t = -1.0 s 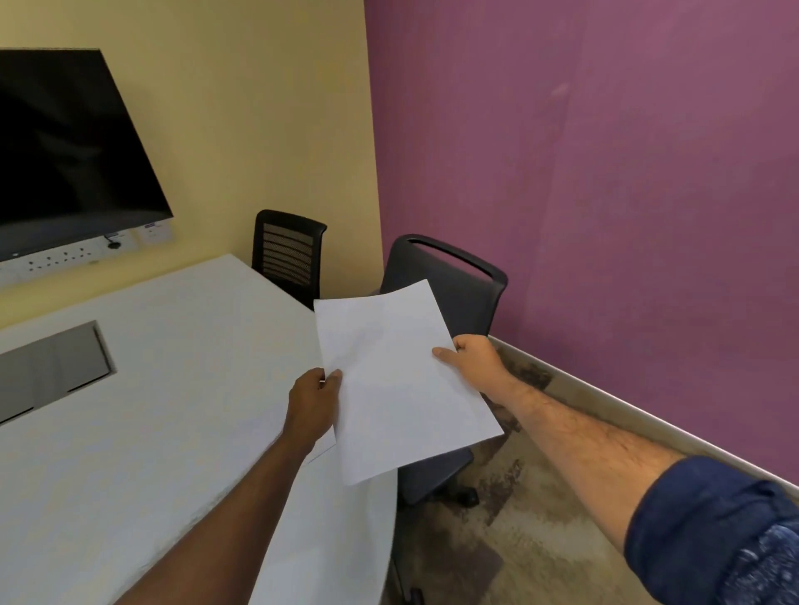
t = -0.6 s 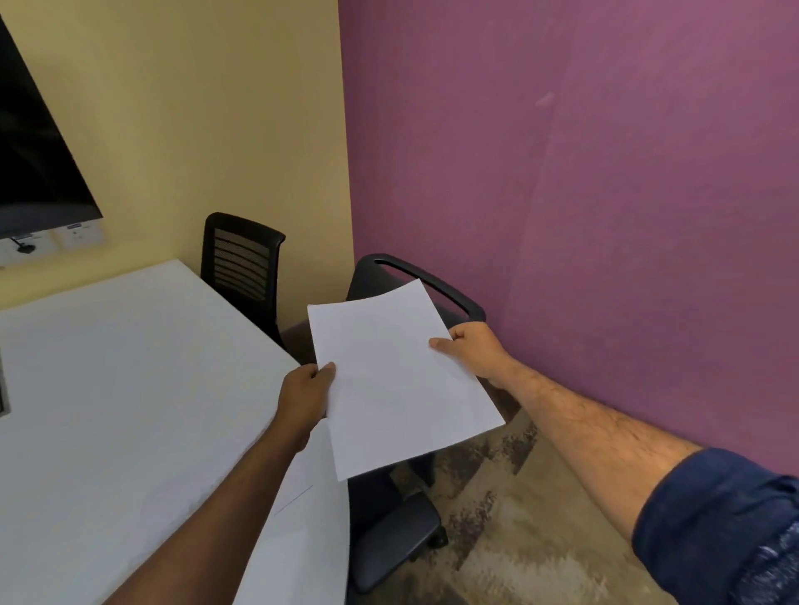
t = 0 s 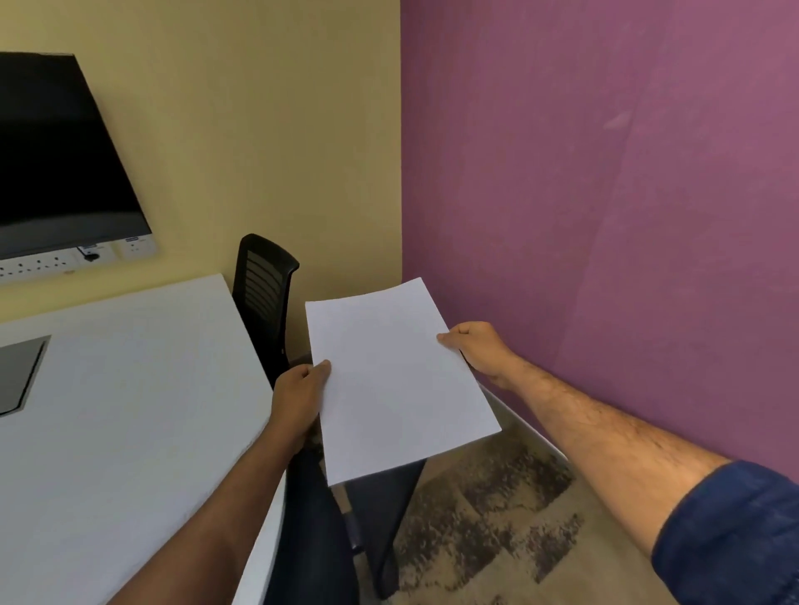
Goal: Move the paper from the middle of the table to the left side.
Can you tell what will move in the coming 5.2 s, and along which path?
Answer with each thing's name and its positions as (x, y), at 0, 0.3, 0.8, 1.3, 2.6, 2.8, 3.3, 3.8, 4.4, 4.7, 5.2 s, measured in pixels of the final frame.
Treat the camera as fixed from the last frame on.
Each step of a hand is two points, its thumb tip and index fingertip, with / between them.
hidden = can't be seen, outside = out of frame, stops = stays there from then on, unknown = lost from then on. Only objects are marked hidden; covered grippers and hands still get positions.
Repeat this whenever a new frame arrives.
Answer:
white sheet of paper: (388, 378) (407, 343) (387, 292) (363, 274) (226, 266) (211, 268) (180, 287) (171, 329) (173, 347) stops
left hand: (323, 360)/(328, 382) (349, 328)/(355, 344) (343, 289)/(348, 303) (325, 275)/(331, 286) (203, 279)/(206, 279) (193, 282)/(196, 284) (170, 308)/(161, 312) (155, 339)/(149, 346) (159, 359)/(155, 364) (161, 362)/(156, 370) (195, 347)/(152, 368)
right hand: (438, 337)/(446, 350) (450, 308)/(452, 320) (413, 265)/(423, 271) (377, 251)/(388, 254) (231, 246)/(236, 251) (218, 251)/(216, 252) (181, 268)/(176, 267) (177, 297)/(172, 295) (174, 335)/(161, 331) (184, 344)/(159, 340) (184, 343)/(158, 339)

